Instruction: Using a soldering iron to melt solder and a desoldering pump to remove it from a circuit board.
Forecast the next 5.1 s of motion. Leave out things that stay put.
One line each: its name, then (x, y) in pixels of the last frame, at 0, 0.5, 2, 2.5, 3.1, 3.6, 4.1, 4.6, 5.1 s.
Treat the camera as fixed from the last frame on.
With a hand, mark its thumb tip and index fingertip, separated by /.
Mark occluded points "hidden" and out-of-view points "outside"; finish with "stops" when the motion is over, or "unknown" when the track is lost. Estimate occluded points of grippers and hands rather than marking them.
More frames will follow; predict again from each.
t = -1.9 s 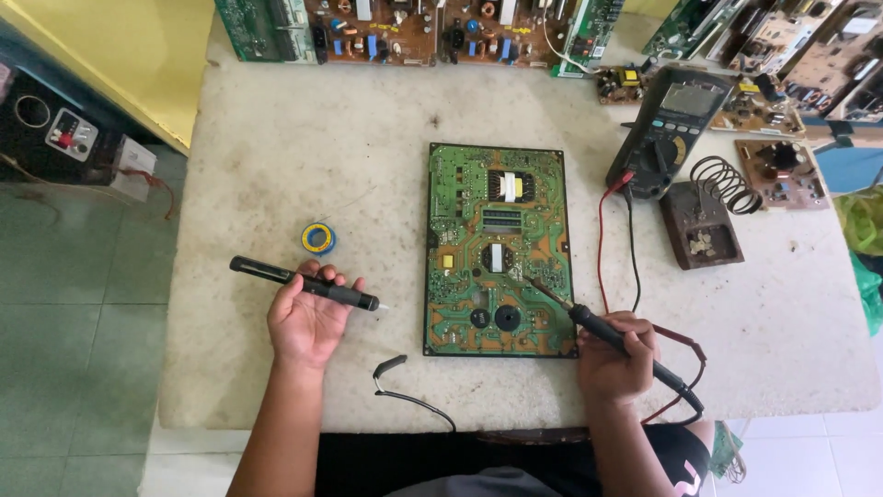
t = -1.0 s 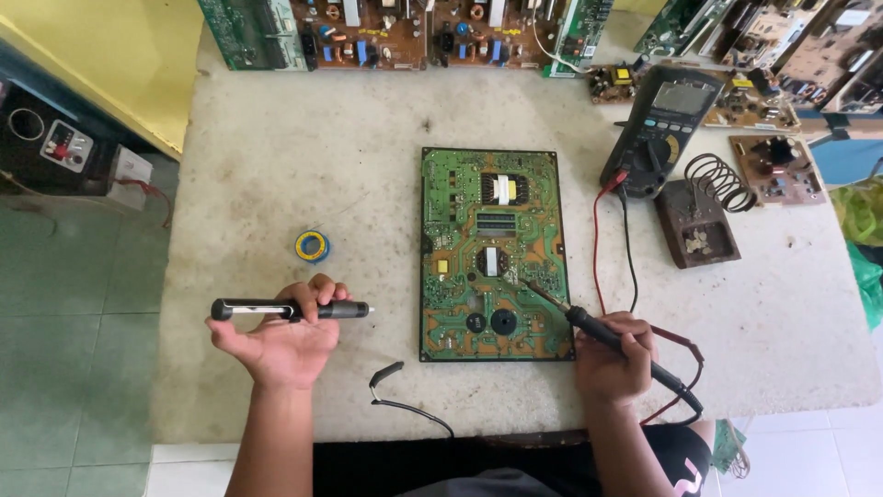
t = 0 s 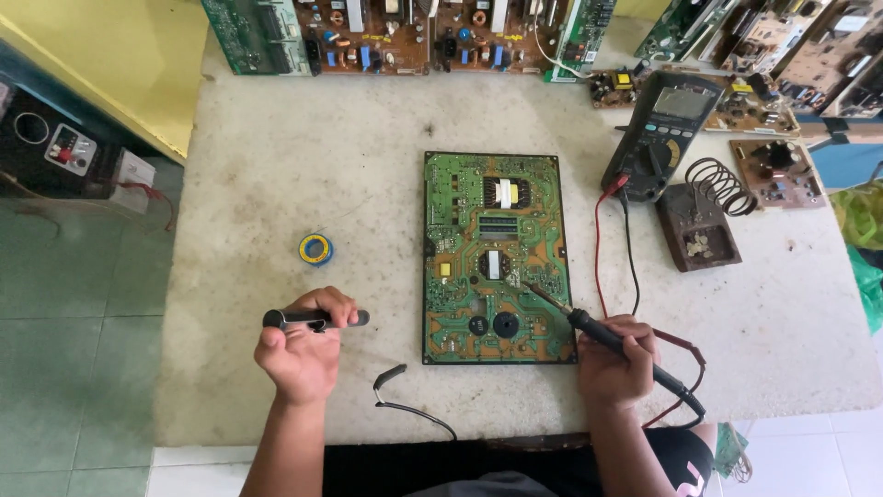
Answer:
black desoldering pump: (316, 319) (317, 319) (333, 278) (344, 251) (385, 233) (401, 237) (405, 237) (349, 231) (328, 252)
black soldering iron: (617, 344) (617, 344) (618, 345) (578, 322) (546, 330) (547, 330) (546, 329) (545, 327) (582, 319)
left hand: (256, 337)/(338, 330) (293, 320)/(290, 289) (360, 285)/(355, 275) (357, 266)/(375, 246) (400, 251)/(410, 238) (414, 252)/(425, 242) (416, 251)/(428, 243) (372, 249)/(370, 231) (341, 259)/(340, 248)
right hand: (628, 343)/(616, 338) (629, 343)/(618, 337) (628, 344)/(615, 337) (568, 324)/(570, 311) (532, 326)/(541, 326) (531, 325)/(541, 327) (528, 324)/(537, 324) (532, 321)/(541, 322) (585, 325)/(581, 315)

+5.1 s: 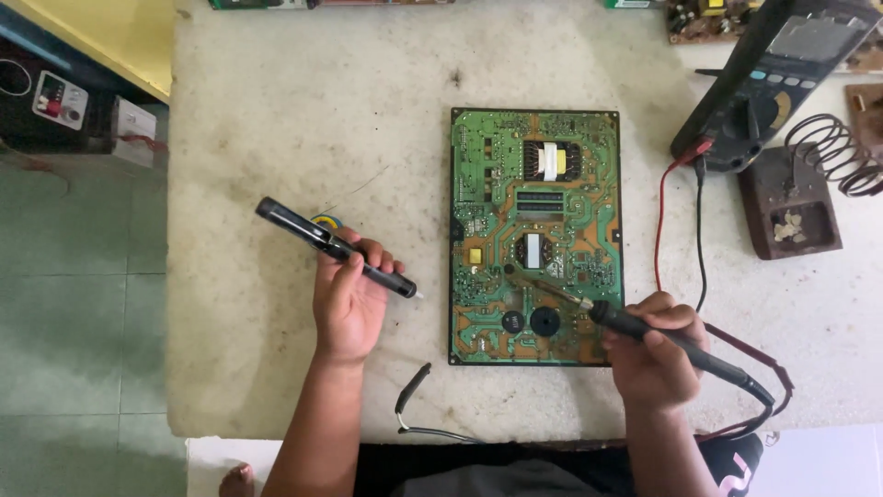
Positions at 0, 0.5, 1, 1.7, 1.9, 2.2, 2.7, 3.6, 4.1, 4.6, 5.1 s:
black desoldering pump: (339, 248) (356, 249) (359, 245) (358, 244) (360, 243) (359, 243) (358, 244) (339, 265) (343, 301) (347, 301) (354, 300)
black soldering iron: (648, 333) (667, 359) (665, 356) stops
left hand: (356, 258)/(354, 242) (353, 242)/(366, 235) (352, 237)/(370, 229) (351, 235)/(370, 227) (353, 235)/(370, 227) (352, 236)/(370, 228) (352, 237)/(370, 227) (350, 272)/(349, 259) (277, 313)/(366, 314) (347, 300)/(378, 308) (368, 306)/(377, 298)
right hand: (652, 339)/(649, 328) (680, 365)/(669, 355) (678, 355)/(661, 346) stops

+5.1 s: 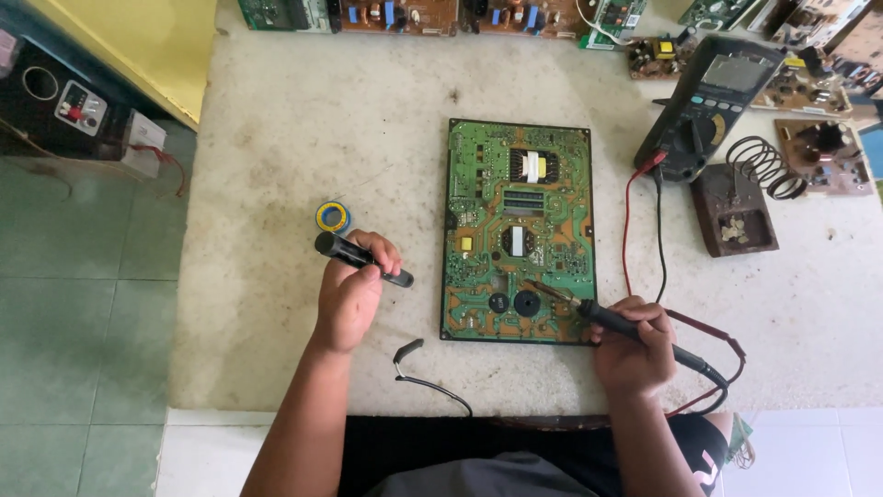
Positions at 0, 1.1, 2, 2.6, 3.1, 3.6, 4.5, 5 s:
black desoldering pump: (364, 260) (369, 258) (366, 229) (360, 206) (408, 140) (405, 138) (399, 140) (396, 143)
black soldering iron: (629, 329) (629, 328) (631, 328) (637, 323) (630, 237) (610, 199) (602, 224) (598, 223)
left hand: (376, 264)/(384, 261) (354, 252)/(380, 250) (396, 256)/(376, 219) (403, 230)/(387, 196) (449, 169)/(431, 144) (434, 162)/(422, 141) (428, 150)/(423, 138) (416, 146)/(418, 141)
right hand: (641, 330)/(627, 320) (640, 330)/(627, 321) (643, 332)/(627, 320) (650, 327)/(631, 310) (639, 252)/(636, 234) (604, 200)/(610, 196) (597, 224)/(597, 218) (592, 222)/(595, 219)

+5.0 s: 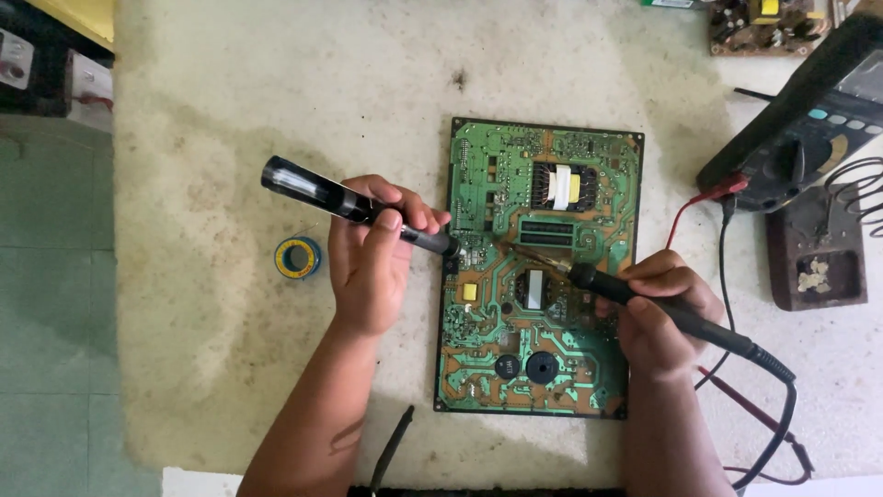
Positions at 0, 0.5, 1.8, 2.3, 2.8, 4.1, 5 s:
black desoldering pump: (362, 210) (394, 204) (351, 282) (341, 289) (337, 294) (318, 342) (323, 360)
black soldering iron: (644, 304) (634, 303) (679, 349) (670, 421) (668, 424) (666, 419) (664, 414)
left hand: (392, 216)/(395, 203) (419, 207)/(416, 198) (360, 280)/(360, 263) (332, 274)/(346, 267) (324, 271)/(339, 271) (274, 339)/(343, 328) (273, 389)/(358, 354)
right hand: (636, 301)/(640, 296) (603, 302)/(613, 295) (685, 356)/(683, 343) (669, 424)/(661, 412) (667, 425)/(661, 412) (670, 420)/(663, 412) (673, 417)/(665, 406)

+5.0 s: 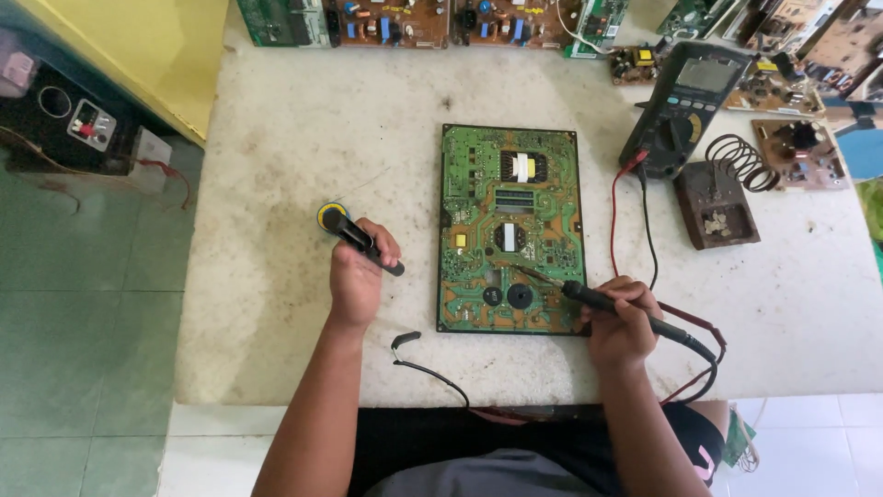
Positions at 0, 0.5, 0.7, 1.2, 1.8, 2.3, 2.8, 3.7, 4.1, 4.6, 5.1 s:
black desoldering pump: (363, 242) (370, 250) (372, 245) (369, 253) (370, 257) (378, 257) (377, 248) (364, 245) (371, 226) (373, 225) (365, 222)
left hand: (333, 246)/(384, 251) (383, 242)/(398, 250) (387, 239)/(394, 236) (325, 242)/(384, 270) (333, 251)/(393, 256) (375, 254)/(386, 241) (359, 241)/(349, 222) (341, 232)/(327, 213) (381, 243)/(359, 205) (392, 245)/(373, 209) (390, 237)/(378, 209)

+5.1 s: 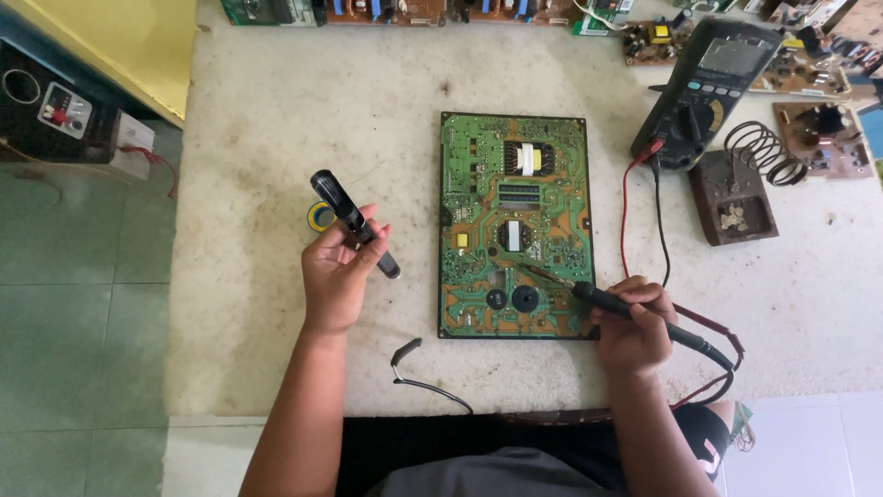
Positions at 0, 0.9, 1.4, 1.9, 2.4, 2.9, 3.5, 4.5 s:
black desoldering pump: (357, 225) (365, 229) (377, 223) (381, 222) (373, 221) (331, 230) (372, 235) (389, 225)
black soldering iron: (625, 309) (575, 315) (565, 315) (563, 314) (563, 314) (574, 306) (576, 310) (574, 318)
left hand: (385, 241)/(371, 210) (382, 231)/(383, 223) (393, 226)/(392, 220) (398, 226)/(397, 220) (384, 222)/(387, 218) (341, 234)/(336, 218) (374, 221)/(379, 213) (401, 223)/(392, 207)
right hand: (633, 316)/(626, 304) (557, 321)/(565, 308) (533, 317)/(548, 310) (532, 314)/(543, 308) (534, 311)/(547, 307) (566, 306)/(570, 299) (567, 311)/(571, 306) (564, 315)/(568, 310)

